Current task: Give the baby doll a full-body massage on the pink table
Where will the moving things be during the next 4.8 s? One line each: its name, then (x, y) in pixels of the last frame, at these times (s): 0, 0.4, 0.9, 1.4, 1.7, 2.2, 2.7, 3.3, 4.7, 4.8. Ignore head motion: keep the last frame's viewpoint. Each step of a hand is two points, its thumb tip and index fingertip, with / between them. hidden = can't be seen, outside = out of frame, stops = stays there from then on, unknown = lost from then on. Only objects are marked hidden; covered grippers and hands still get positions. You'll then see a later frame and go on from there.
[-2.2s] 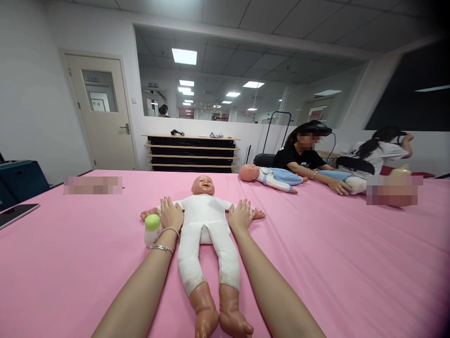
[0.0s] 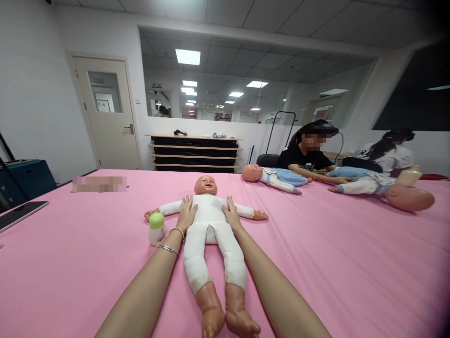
left hand: (196, 204)/(193, 195) (195, 205)/(197, 199) (200, 220)/(202, 210) (203, 225)/(207, 216) (195, 219)/(194, 211) (205, 220)/(207, 211) (210, 220)/(210, 207) (209, 222)/(210, 210) (192, 218)/(191, 208) (199, 221)/(199, 209)
right hand: (223, 204)/(225, 195) (220, 206)/(218, 199) (219, 218)/(214, 211) (216, 222)/(209, 216) (221, 217)/(217, 211) (211, 220)/(208, 210) (209, 217)/(207, 205) (210, 220)/(205, 211) (224, 216)/(224, 208) (219, 220)/(215, 210)

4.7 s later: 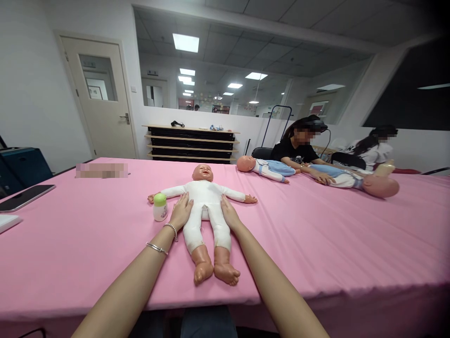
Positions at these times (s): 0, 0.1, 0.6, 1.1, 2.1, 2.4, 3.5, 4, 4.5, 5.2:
left hand: (192, 200)/(190, 192) (198, 201)/(198, 192) (194, 200)/(192, 191) (196, 200)/(193, 192) (203, 204)/(204, 196) unknown
right hand: (220, 198)/(220, 192) (215, 201)/(212, 193) (217, 200)/(217, 192) (216, 200)/(215, 193) (211, 202)/(207, 196) (217, 198)/(216, 193) (213, 203)/(208, 193) (212, 204)/(206, 195) (213, 203)/(209, 193) (212, 198)/(211, 192)

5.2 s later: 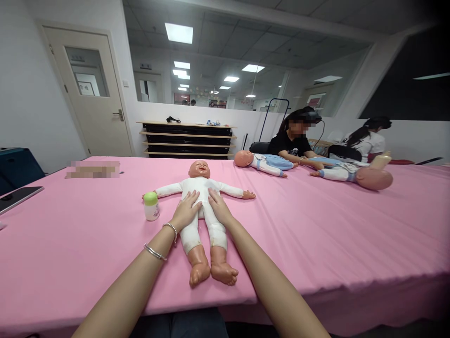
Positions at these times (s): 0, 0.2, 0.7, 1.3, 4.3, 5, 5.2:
left hand: (200, 200)/(198, 190) (195, 198)/(192, 189) (200, 200)/(198, 189) (194, 199)/(191, 192) (204, 219)/(206, 207) (198, 211)/(201, 201) (184, 199)/(188, 199)
right hand: (208, 195)/(208, 188) (210, 194)/(213, 188) (208, 195)/(207, 188) (208, 198)/(204, 193) (209, 199)/(201, 193) (203, 213)/(196, 203) (210, 201)/(206, 197)

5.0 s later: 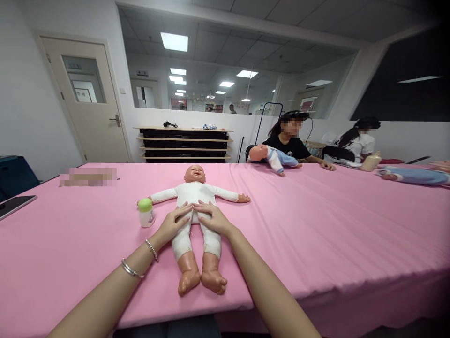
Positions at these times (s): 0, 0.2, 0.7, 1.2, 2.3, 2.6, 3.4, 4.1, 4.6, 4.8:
left hand: (192, 216)/(195, 206) (178, 204)/(182, 204) (174, 202)/(177, 201) (171, 203)/(174, 203) (189, 218)/(198, 215) (188, 218)/(197, 215) (187, 219)/(196, 208) stops
right hand: (197, 217)/(190, 208) (203, 205)/(200, 202) (218, 195)/(211, 192) (230, 199)/(226, 194) (199, 216)/(191, 210) stops

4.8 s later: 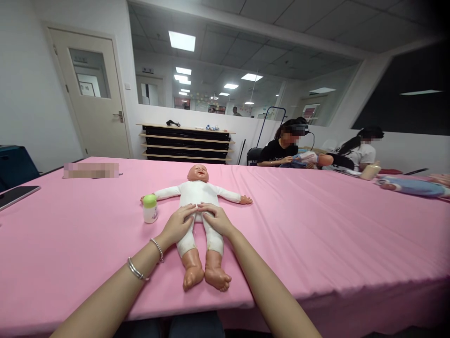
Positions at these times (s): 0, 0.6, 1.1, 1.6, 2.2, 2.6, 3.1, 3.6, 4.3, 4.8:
left hand: (192, 216)/(201, 208) (193, 216)/(201, 208) (192, 216)/(201, 207) (192, 216)/(201, 208) (192, 215)/(201, 208) (192, 216)/(200, 208) (199, 230)/(199, 204) (190, 247)/(198, 248) (192, 247)/(199, 230) (170, 225)/(172, 226)

